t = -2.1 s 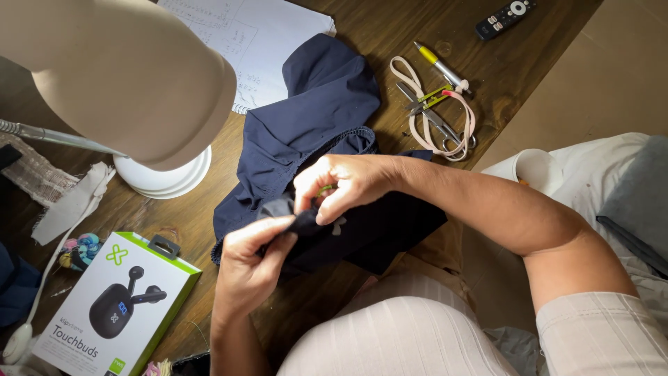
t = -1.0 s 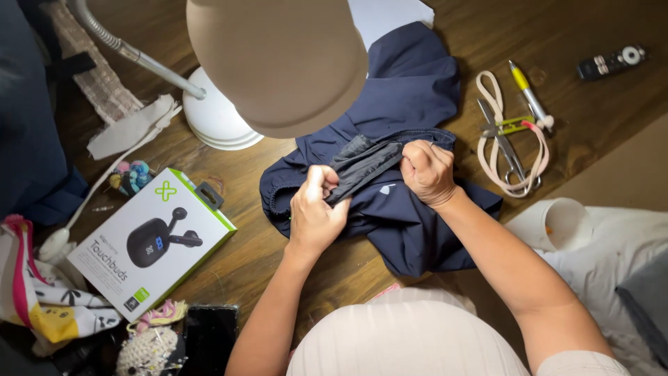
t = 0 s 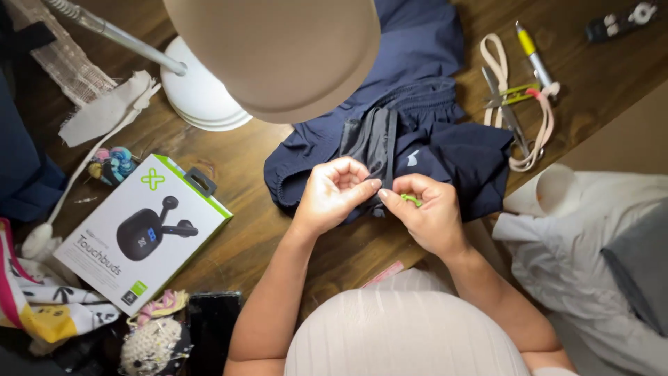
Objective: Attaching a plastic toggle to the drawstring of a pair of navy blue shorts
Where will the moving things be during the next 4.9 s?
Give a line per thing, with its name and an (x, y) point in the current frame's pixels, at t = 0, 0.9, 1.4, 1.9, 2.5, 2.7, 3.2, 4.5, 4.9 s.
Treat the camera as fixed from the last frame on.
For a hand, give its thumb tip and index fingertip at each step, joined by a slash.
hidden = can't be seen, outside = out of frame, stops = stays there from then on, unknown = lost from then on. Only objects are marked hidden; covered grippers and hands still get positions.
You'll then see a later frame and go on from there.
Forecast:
navy blue shorts: (395, 115) (392, 125) (392, 129) (394, 130) (407, 138) stops
small black toggle with green pull tab: (409, 198) (420, 208) (403, 219) (406, 216) (416, 233) (418, 234) (419, 232) (421, 221) (417, 204)
left hand: (378, 183)/(371, 179) (387, 187)/(381, 188) (385, 190)/(381, 188) (380, 197)/(376, 187) (417, 238)/(418, 227) (412, 233)/(409, 222) (417, 235)/(412, 219) (425, 245)/(419, 235) (389, 218)/(380, 212)
right hand: (385, 193)/(389, 193) (412, 209)/(413, 197) (408, 214)/(418, 208) (406, 212)/(407, 206) (415, 240)/(425, 251) (415, 237)/(423, 245) (428, 235)/(423, 242) (419, 230)/(416, 217) (422, 207)/(418, 203)

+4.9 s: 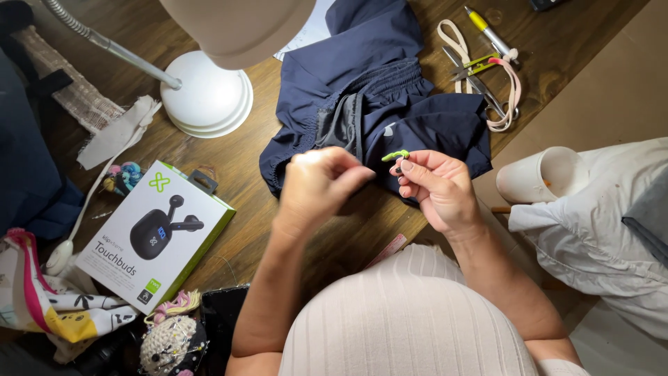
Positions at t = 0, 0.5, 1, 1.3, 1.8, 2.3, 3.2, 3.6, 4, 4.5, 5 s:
navy blue shorts: (372, 98) (367, 96) (366, 94) (366, 93) (364, 96) (365, 94) (373, 99) (371, 98) (368, 101) (362, 102) (358, 102)
small black toggle with green pull tab: (398, 161) (383, 158) (380, 168) (381, 171) (382, 174) (389, 165) (389, 175) (392, 168) (385, 170) (391, 170) (385, 162)
left hand: (370, 171)/(362, 168) (360, 166)/(353, 168) (364, 158)/(355, 162) (370, 160)/(359, 159) (370, 158)/(358, 157) (375, 155)/(363, 157) (389, 186)/(372, 173) (398, 189)/(386, 155) (385, 183)/(381, 172) (381, 158)/(382, 147) (377, 169)/(377, 162)
right hand: (403, 161)/(399, 161) (384, 158)/(385, 157) (386, 162)/(382, 159) (386, 170)/(385, 158) (387, 176)/(387, 162) (388, 172)/(389, 163) (391, 180)/(391, 181) (393, 170)/(394, 172) (385, 171)/(386, 172) (395, 170)/(395, 160) (388, 166)/(389, 161)

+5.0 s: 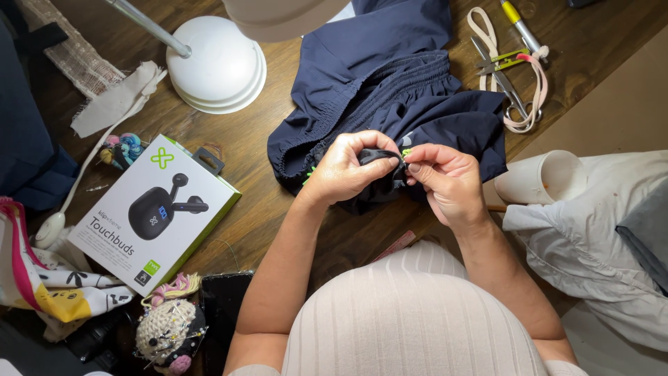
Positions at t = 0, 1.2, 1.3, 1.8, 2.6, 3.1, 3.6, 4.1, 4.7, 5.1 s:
left hand: (398, 164)/(399, 158) (401, 165)/(403, 160) (403, 166)/(405, 161) (400, 167)/(401, 158) (396, 170)/(397, 162) (396, 174)/(395, 168) (399, 172)/(397, 162) (400, 181)/(397, 161) (395, 171)/(390, 141) (401, 152)/(381, 127)
right hand: (408, 161)/(409, 157) (412, 171)/(416, 161) (412, 170)/(416, 162) (413, 172)/(409, 162) (403, 170)/(405, 163) (399, 172)/(400, 167) (400, 165)/(399, 165) (398, 167)/(402, 158) (399, 177)/(408, 170) (400, 170)/(408, 172)

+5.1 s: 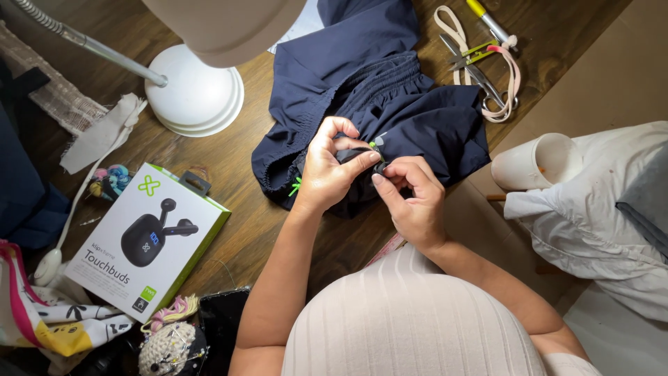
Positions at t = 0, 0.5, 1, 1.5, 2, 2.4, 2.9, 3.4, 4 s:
small black toggle with green pull tab: (376, 153) (380, 156) (377, 160) (378, 162) (383, 160) (382, 153) (377, 136) (376, 141) (388, 157)
left hand: (377, 155)/(356, 133) (383, 165)/(363, 143) (378, 171)/(370, 145) (380, 172)/(374, 148) (379, 159)/(366, 142) (378, 155)/(358, 140) (377, 143)/(351, 138) (372, 152)/(346, 139) (380, 173)/(359, 156)
right hand: (378, 173)/(386, 174) (399, 164)/(393, 164) (389, 166)/(386, 159) (392, 172)/(387, 168) (378, 184)/(391, 177) (380, 170)/(389, 171) (390, 154)/(386, 153) (398, 151)/(397, 151) (395, 170)/(391, 181)

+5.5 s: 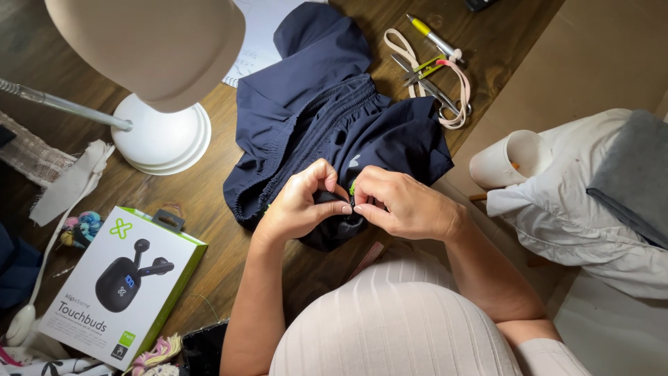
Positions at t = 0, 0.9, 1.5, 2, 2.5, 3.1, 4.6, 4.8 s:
navy blue shorts: (329, 125) (329, 124) (323, 127) (321, 128) (320, 130) (317, 132) stops
left hand: (351, 211)/(334, 193) (349, 215)/(332, 196) (351, 211)/(340, 191) (349, 211)/(339, 190) (350, 209)/(341, 188) (350, 206)/(339, 184) stops
right hand: (357, 206)/(365, 205) (356, 209)/(366, 209) (357, 204)/(364, 206) (358, 202)/(368, 203) (350, 201)/(353, 201) (349, 210)/(356, 197) (345, 204)/(347, 197) (347, 205)/(351, 198)

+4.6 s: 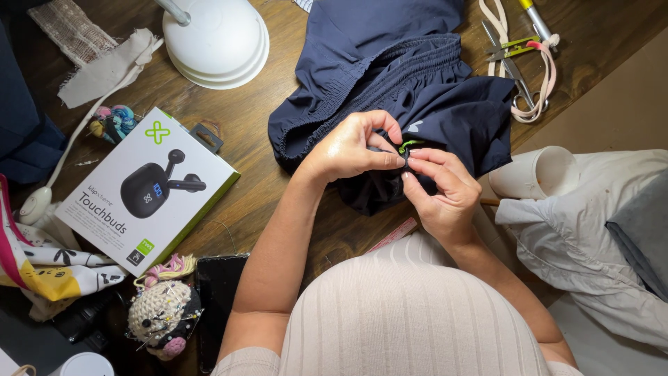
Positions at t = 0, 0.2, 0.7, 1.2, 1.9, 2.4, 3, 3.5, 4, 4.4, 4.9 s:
navy blue shorts: (390, 84) (392, 83) (392, 80) (393, 78) (390, 80) (391, 80) (398, 79) (403, 80) (416, 73) (422, 85) (440, 87)
small black toggle with green pull tab: (407, 149) (407, 149) (408, 148) (412, 145) (420, 150) (422, 151) (431, 157) (431, 153) (418, 163) (407, 171) hidden
left hand: (404, 167)/(405, 146) (401, 166)/(401, 145) (403, 160)/(405, 148) (415, 155)/(406, 145) (419, 156)/(411, 153) (422, 158)/(415, 156) (434, 169)/(427, 169) (424, 158)/(416, 160) (466, 149)/(443, 129) (418, 174)/(407, 171) (482, 142)/(460, 145)
right hand: (404, 169)/(409, 162) (405, 170)/(412, 164) (401, 171)/(413, 159) (405, 168)/(416, 160) (418, 171)/(424, 168) (425, 171)/(430, 172) (438, 180)/(443, 179) (432, 169)/(432, 170) (452, 158)/(453, 159) (431, 186)/(435, 191) (492, 170)/(498, 176)

